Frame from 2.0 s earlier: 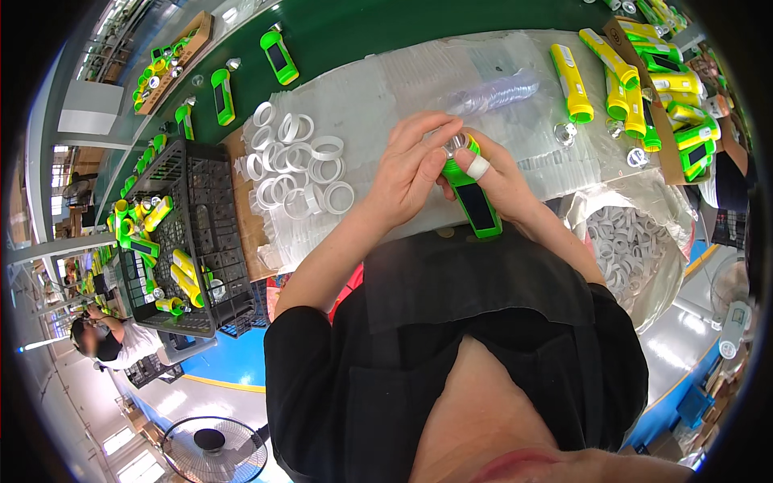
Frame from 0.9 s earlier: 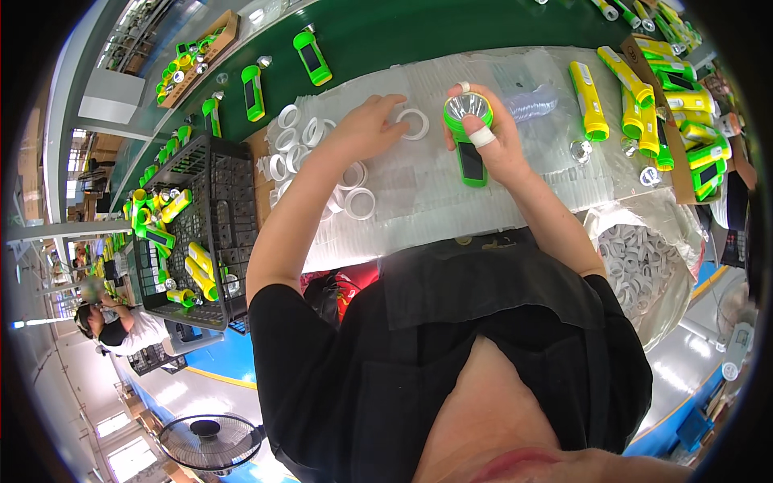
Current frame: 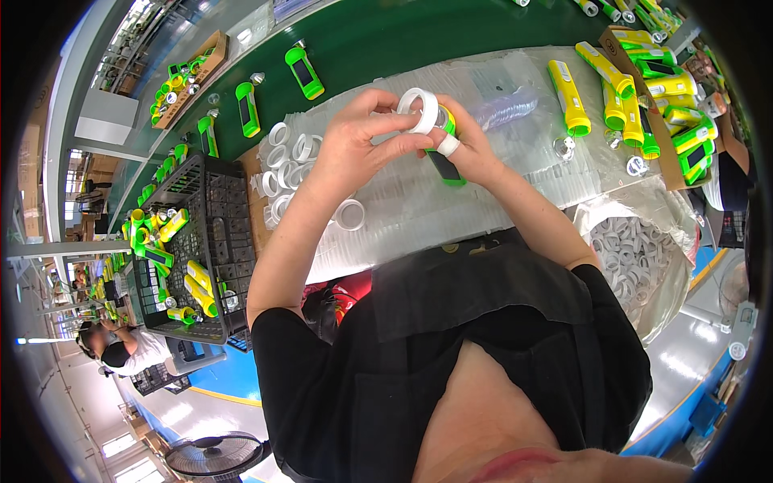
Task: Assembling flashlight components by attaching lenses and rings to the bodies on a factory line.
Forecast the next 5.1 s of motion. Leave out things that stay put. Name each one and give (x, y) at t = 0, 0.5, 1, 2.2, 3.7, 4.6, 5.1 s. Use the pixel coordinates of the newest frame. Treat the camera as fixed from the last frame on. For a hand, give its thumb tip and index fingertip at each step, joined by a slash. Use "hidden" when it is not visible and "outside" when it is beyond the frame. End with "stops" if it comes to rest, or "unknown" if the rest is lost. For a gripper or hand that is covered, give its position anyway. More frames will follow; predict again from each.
green and yellow flashlight: (446, 147) (456, 148) (461, 151) (457, 151) (511, 16) stops
green and yellow flashlight: (568, 98) (568, 98) (568, 98) (568, 98) (586, 92) (470, 207) (489, 196)
white plastic ring: (418, 110) (456, 109) (471, 113) (464, 108) (519, 22) stops
clear plastic lens: (446, 112) (459, 106) (474, 111) (467, 104) (500, 20) hidden hidden
left hand: (423, 142)/(421, 117) (471, 149)/(459, 113) (484, 144)/(471, 114) (473, 135)/(461, 109) (563, 106)/(548, 63) (449, 153)/(478, 139) (458, 136)/(446, 103)
right hand: (428, 130)/(415, 104) (475, 125)/(457, 88) (499, 122)/(487, 103) (447, 122)/(469, 88) (585, 120)/(578, 92) (455, 157)/(441, 155) (491, 143)/(470, 140)

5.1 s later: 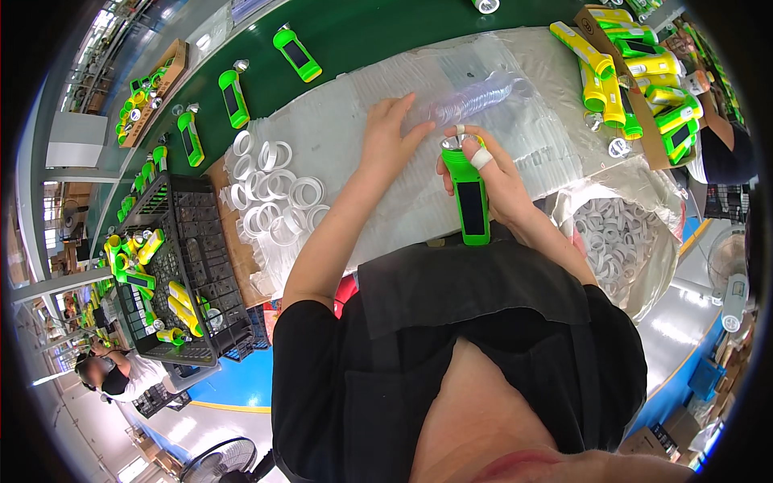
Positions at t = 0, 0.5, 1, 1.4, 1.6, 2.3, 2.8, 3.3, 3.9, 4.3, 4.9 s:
green and yellow flashlight: (467, 193) (440, 213) (418, 145) (404, 152) (406, 154) (409, 155) (426, 151) stops
white plastic ring: (320, 219) (320, 219) (330, 174) (344, 120) (372, 122) (385, 126) (427, 113) (435, 107) (436, 105) (435, 104) (426, 102)
clear plastic lens: hidden hidden (418, 108) (399, 126) (397, 126) (390, 124) (430, 109) (437, 103) (437, 101) (436, 101) hidden
left hand: (430, 127)/(416, 94) (412, 180)/(432, 152) (344, 221)/(356, 180) (359, 149)/(343, 127) (388, 153)/(374, 121) (393, 160)/(391, 121) (446, 141)/(429, 108) (447, 131)/(432, 102) stops
right hand: (466, 136)/(444, 132) (416, 178)/(402, 172) (407, 116)/(386, 100) (387, 139)/(378, 114) (385, 140)/(376, 115) (397, 142)/(389, 98) (447, 129)/(439, 99) (440, 126)/(448, 83) (422, 118)/(443, 82) (437, 117)/(459, 79) (423, 115)/(447, 73)

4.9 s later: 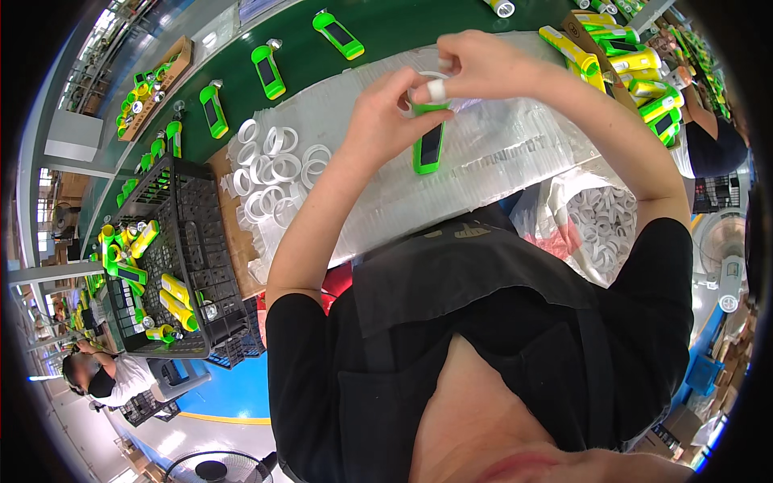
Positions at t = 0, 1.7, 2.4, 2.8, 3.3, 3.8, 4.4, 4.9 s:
green and yellow flashlight: (429, 133) outside stops
green and yellow flashlight: (339, 35) (384, 35) (474, 169) (467, 162) (429, 182) (417, 118) (419, 127) (431, 124)
white plastic ring: (429, 89) outside stops
white plastic ring: hidden hidden (316, 156) (316, 156) (316, 156) (316, 156) (390, 96) (435, 91)
clear plastic lens: hidden hidden hidden (425, 108) (420, 101) (414, 93) (425, 90) (434, 89)
left hand: (447, 115)/(434, 87) (345, 10)/(352, 8) (436, 112)/(422, 85) (432, 119)/(432, 89) (409, 155)/(424, 137) (321, 194)/(317, 156) (401, 124)/(394, 100) (449, 122)/(429, 90)
right hand: (427, 98)/(447, 65) (346, 34)/(358, 20) (468, 129)/(446, 123) (458, 125)/(438, 124) (413, 149)/(395, 140) (413, 94)/(395, 82) (409, 108)/(389, 87) (451, 103)/(431, 68)

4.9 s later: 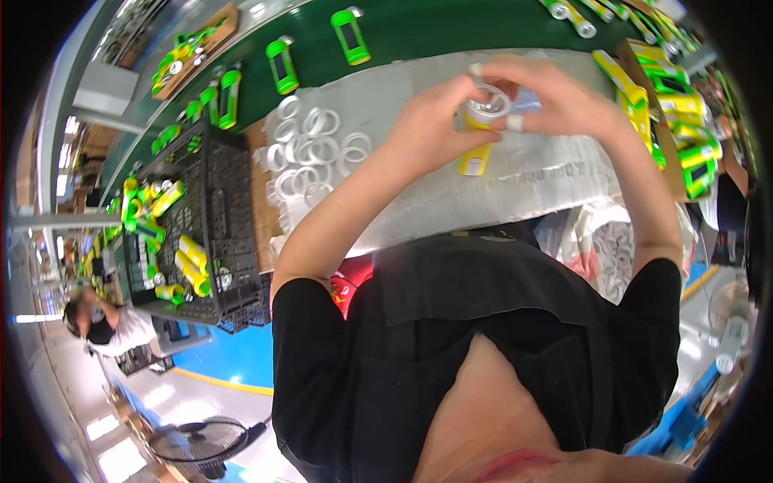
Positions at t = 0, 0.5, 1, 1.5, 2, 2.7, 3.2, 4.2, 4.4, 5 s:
green and yellow flashlight: (478, 136) (481, 142) (485, 145) (483, 142) (505, 148) outside outside outside outside hidden
green and yellow flashlight: (620, 78) (620, 78) (620, 78) (620, 78) (620, 78) (620, 78) (626, 88) (506, 185) (491, 193) (529, 186)
white plastic ring: (487, 103) (489, 106) (495, 104) (491, 100) (543, 123) outside outside outside outside hidden
clear plastic lens: (487, 100) (489, 103) (495, 100) (514, 111) (534, 124) hidden hidden hidden hidden hidden
left hand: (496, 136)/(481, 101) (498, 131)/(485, 102) (506, 123)/(490, 95) (500, 125)/(487, 98) (488, 196)/(506, 126) (573, 47)/(605, 35) (609, 94)/(631, 82) (481, 85)/(501, 106) (489, 142)/(503, 144) (486, 130)/(476, 93)
right hand: (501, 118)/(486, 79) (498, 119)/(495, 92) (494, 136)/(493, 91) (484, 102)/(516, 75) (526, 132)/(528, 100) (588, 64)/(590, 62) (623, 109)/(616, 105) (496, 163)/(465, 138) (466, 160)/(454, 139) (540, 148)/(519, 133)

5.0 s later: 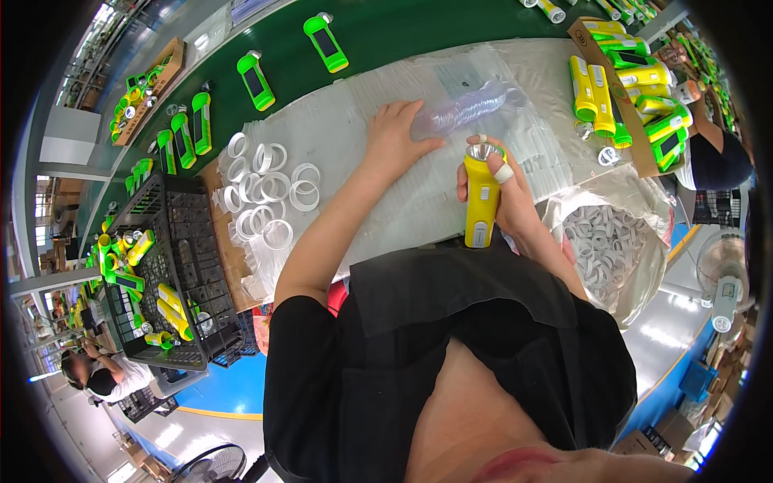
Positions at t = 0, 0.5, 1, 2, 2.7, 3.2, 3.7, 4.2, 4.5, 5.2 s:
green and yellow flashlight: (482, 196) (470, 190) (398, 210) (389, 154) (404, 155) (406, 160) (401, 155) (406, 41) outside outside
green and yellow flashlight: (325, 43) (325, 43) (325, 43) (325, 43) (325, 43) (325, 43) (325, 43) (325, 43) (362, 30) (421, 189)
white plastic ring: (306, 176) (306, 176) (306, 176) (361, 115) (410, 109) (410, 112) (406, 109) (433, 27) outside (459, 3)
clear plastic lens: hidden (444, 132) hidden hidden (412, 103) (412, 102) (411, 101) (425, 67) (433, 46) (453, 2)
left hand: (436, 138)/(421, 101) (441, 152)/(451, 117) (389, 176)/(398, 145) (369, 149)/(370, 118) (423, 137)/(408, 107) (427, 127)/(412, 99) (423, 130)/(413, 97) (406, 71)/(400, 37) (391, 40)/(375, 22) (356, 84)/(416, 91)
right hand: (490, 152)/(467, 139) (461, 156)/(443, 145) (392, 160)/(375, 154) (375, 131)/(360, 99) (422, 126)/(422, 91) (400, 114)/(429, 76) (408, 121)/(406, 94) (426, 20)/(424, 18) outside (421, 135)/(385, 147)

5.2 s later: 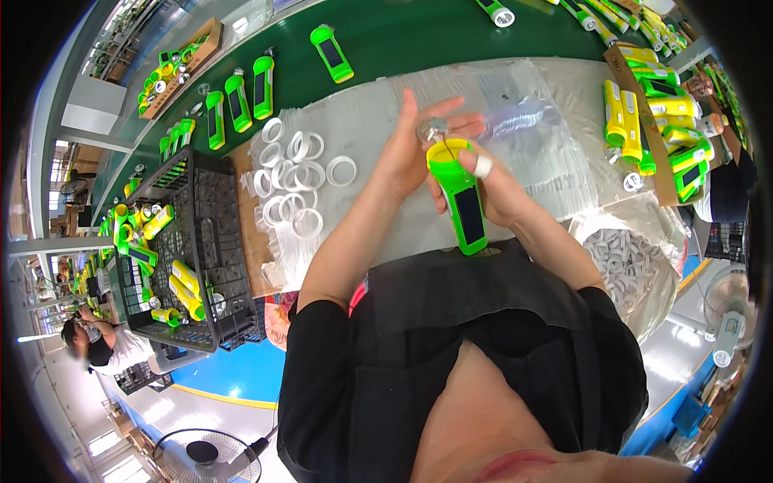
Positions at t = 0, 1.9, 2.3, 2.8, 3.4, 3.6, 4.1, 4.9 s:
green and yellow flashlight: (460, 197) (420, 203) (422, 197) (417, 152) (416, 155) (423, 159) (433, 162) (444, 169)
white plastic ring: (342, 171) (342, 171) (342, 171) (347, 152) (358, 116) (402, 122) (421, 121) (449, 122)
clear plastic lens: hidden (409, 173) (413, 175) (418, 121) (406, 126) (406, 122) (421, 119) (450, 118)
left hand: (403, 87)/(459, 101) (397, 175)/(415, 147) (399, 177)/(417, 147) (369, 153)/(366, 114) (378, 136)/(352, 118) (407, 145)/(389, 121) (429, 156)/(422, 122) (460, 148)/(446, 121)
right hand: (467, 145)/(427, 152) (406, 183)/(394, 160) (405, 182)/(395, 156) (409, 136)/(395, 118) (403, 134)/(394, 116) (409, 135)/(395, 110) (434, 136)/(421, 97) (441, 132)/(461, 99)

